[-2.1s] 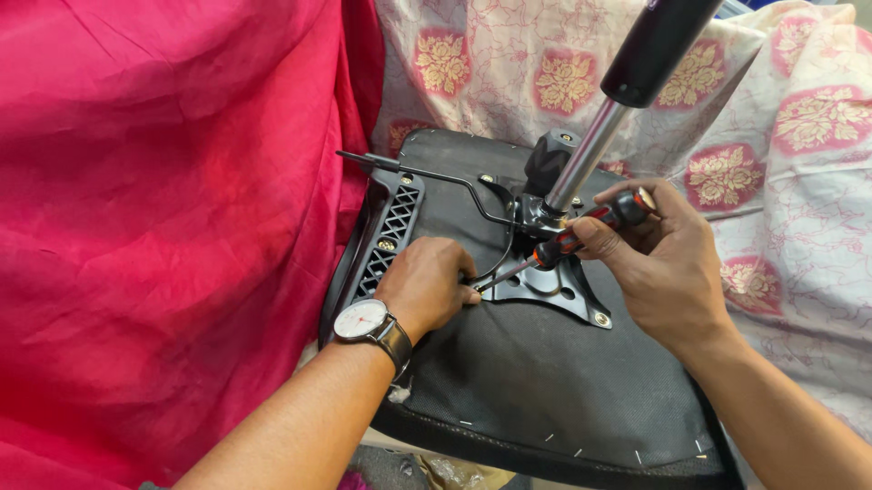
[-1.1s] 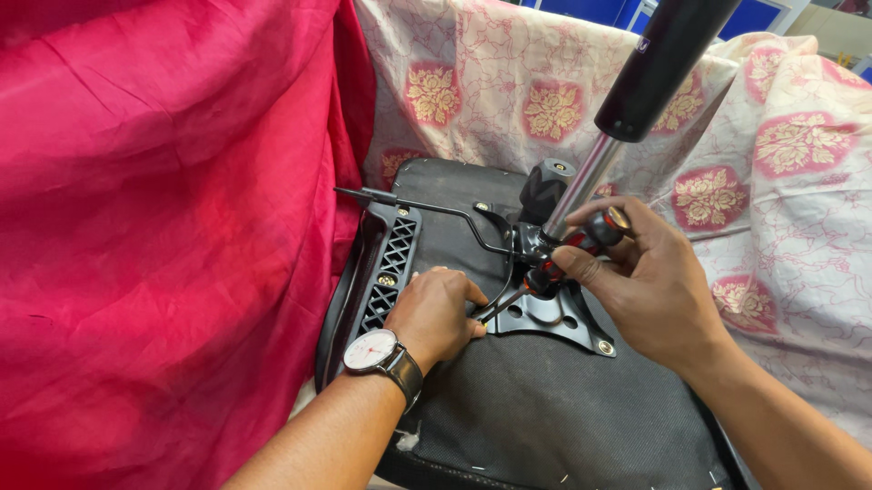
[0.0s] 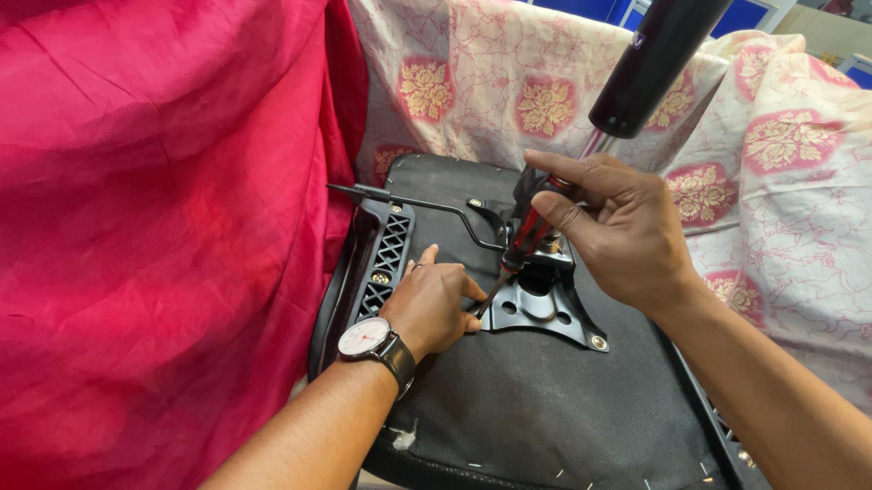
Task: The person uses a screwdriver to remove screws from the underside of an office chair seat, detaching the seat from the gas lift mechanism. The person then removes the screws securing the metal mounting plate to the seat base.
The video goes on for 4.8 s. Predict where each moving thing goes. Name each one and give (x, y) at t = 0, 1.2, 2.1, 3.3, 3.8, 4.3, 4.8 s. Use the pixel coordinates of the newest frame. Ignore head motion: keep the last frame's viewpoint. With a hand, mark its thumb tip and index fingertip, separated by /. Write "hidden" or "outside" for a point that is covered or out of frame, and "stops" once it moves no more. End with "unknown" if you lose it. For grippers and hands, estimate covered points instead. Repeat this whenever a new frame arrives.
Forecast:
left hand: (479, 327)/(482, 295) (542, 282)/(517, 243) (547, 260)/(529, 213) (540, 255)/(534, 232) (546, 259)/(535, 236) (538, 262)/(518, 239) (540, 278)/(509, 249)
right hand: (539, 202)/(527, 162) (545, 208)/(549, 190) (558, 202)/(556, 178) (564, 199)/(554, 180) (556, 199)/(547, 176) (556, 198)/(548, 179) (536, 221)/(533, 188)

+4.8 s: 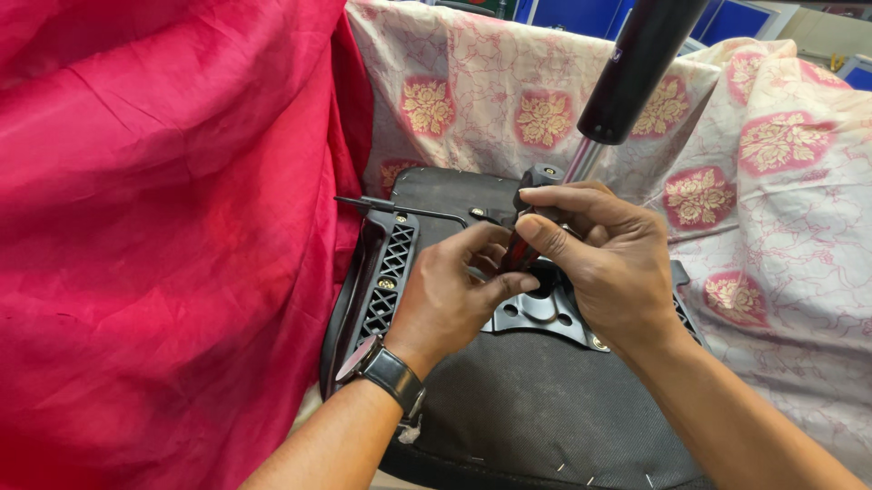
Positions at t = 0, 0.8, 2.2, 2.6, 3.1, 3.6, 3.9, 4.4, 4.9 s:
red and black screwdriver: (519, 250) (515, 250) (519, 246) (523, 242) (516, 248) (510, 253) (502, 269) (499, 261) (588, 279)
left hand: (534, 281)/(505, 254) (532, 284)/(507, 258) (529, 276)/(513, 248) (520, 272)/(510, 251) (536, 283)/(506, 262) (529, 280)/(507, 243) (513, 291)/(488, 265) (523, 294)/(495, 265) (447, 311)/(448, 290)
right hand: (527, 225)/(523, 195) (538, 227)/(528, 198) (537, 218)/(533, 190) (546, 217)/(539, 180) (536, 220)/(534, 186) (527, 220)/(530, 186) (511, 244)/(510, 205) (523, 251)/(520, 210) (622, 206)/(609, 220)

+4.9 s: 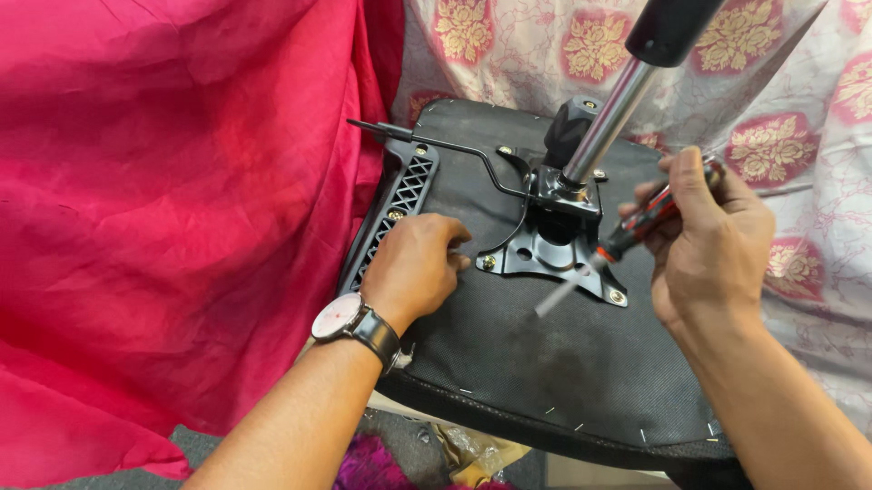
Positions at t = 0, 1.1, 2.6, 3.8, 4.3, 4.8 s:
red and black screwdriver: (627, 235) (589, 316) (574, 209) (522, 200) (532, 193) (518, 201)
left hand: (463, 255)/(466, 234) (482, 264)/(472, 260) (483, 275)/(474, 259) (493, 270)/(475, 258) stops
right hand: (685, 152)/(664, 169) (551, 235)/(555, 259) (692, 133)/(633, 147) (548, 159)/(552, 122) (563, 161)/(572, 110) (536, 183)/(542, 129)

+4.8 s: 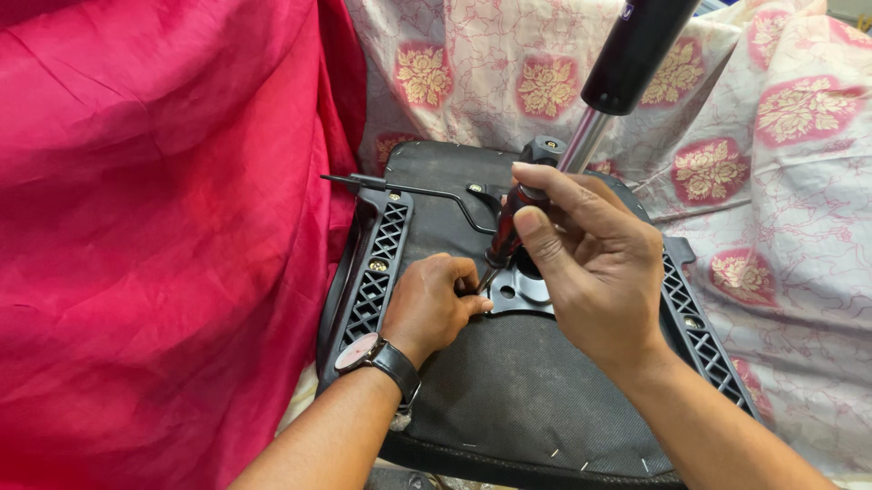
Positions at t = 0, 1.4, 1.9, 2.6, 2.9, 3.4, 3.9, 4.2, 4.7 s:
red and black screwdriver: (507, 237) (553, 254) (588, 297) (595, 301) stops
right hand: (522, 219)/(523, 170) (598, 219)/(612, 189) (645, 225)/(622, 235) (624, 233)/(608, 250) stops

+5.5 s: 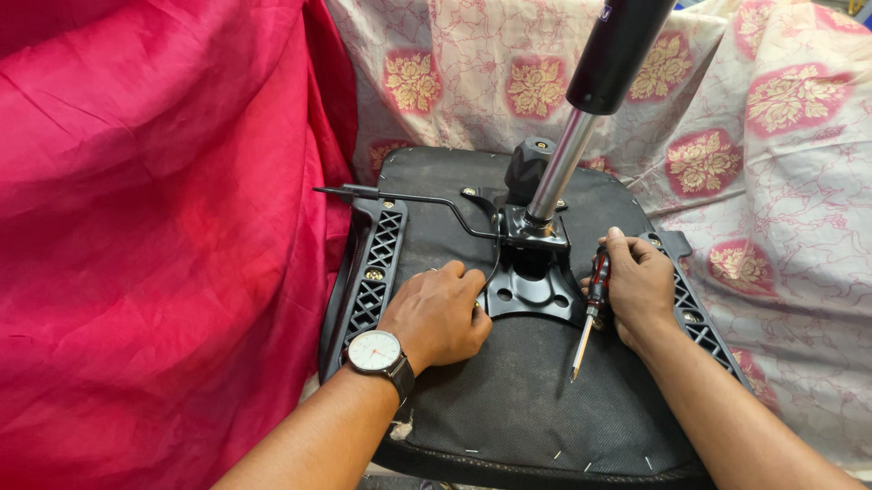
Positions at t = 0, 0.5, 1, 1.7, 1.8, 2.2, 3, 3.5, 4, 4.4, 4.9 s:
red and black screwdriver: (594, 299) (595, 300) (594, 299) (596, 301) (595, 301) (595, 300) (597, 301) (616, 312) (627, 275) (717, 263) (722, 275)
left hand: (480, 307)/(469, 299) (494, 300)/(462, 311) (485, 300)/(463, 302) (493, 301)/(461, 307) (490, 297)/(463, 306) (485, 302)/(464, 307) (495, 289)/(468, 299) (453, 289)/(451, 289) (439, 294)/(445, 279) (540, 324)/(546, 303) (624, 339)/(612, 295)
right hand: (615, 231)/(601, 246) (615, 230)/(602, 246) (615, 229)/(601, 246) (615, 231)/(601, 247) (615, 231)/(600, 248) (613, 231)/(600, 246) (614, 232)/(602, 249) (648, 247)/(629, 256) (673, 234)/(657, 239) (791, 218)/(804, 212) (767, 239)/(792, 216)

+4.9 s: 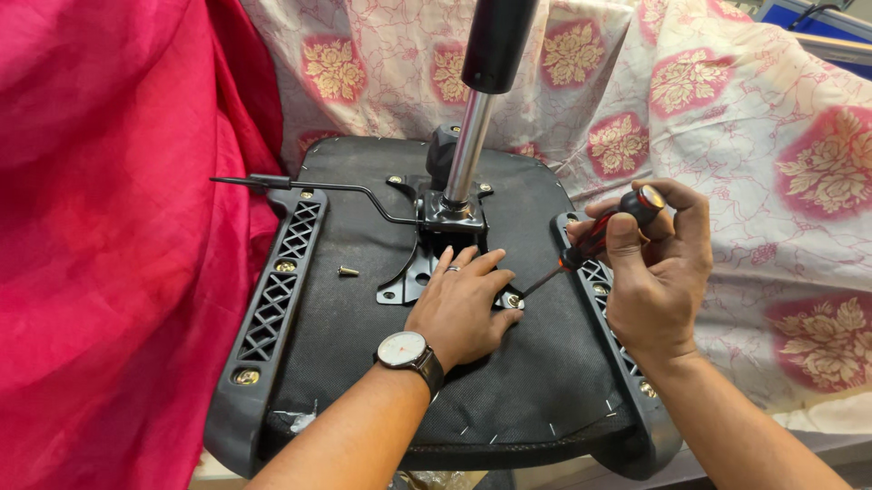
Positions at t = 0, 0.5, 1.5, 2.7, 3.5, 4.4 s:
red and black screwdriver: (586, 249) (573, 242) (566, 231) (557, 232) (556, 223) (558, 223)
left hand: (518, 317)/(510, 277) (521, 307)/(515, 278) (525, 303)/(516, 284) (526, 293)/(523, 279) (516, 308)/(523, 265) (519, 306)/(521, 264)
right hand: (619, 213)/(640, 190) (598, 215)/(620, 186) (584, 206)/(583, 175) (610, 127)/(574, 177) (603, 117)/(575, 165) (587, 113)/(586, 171)

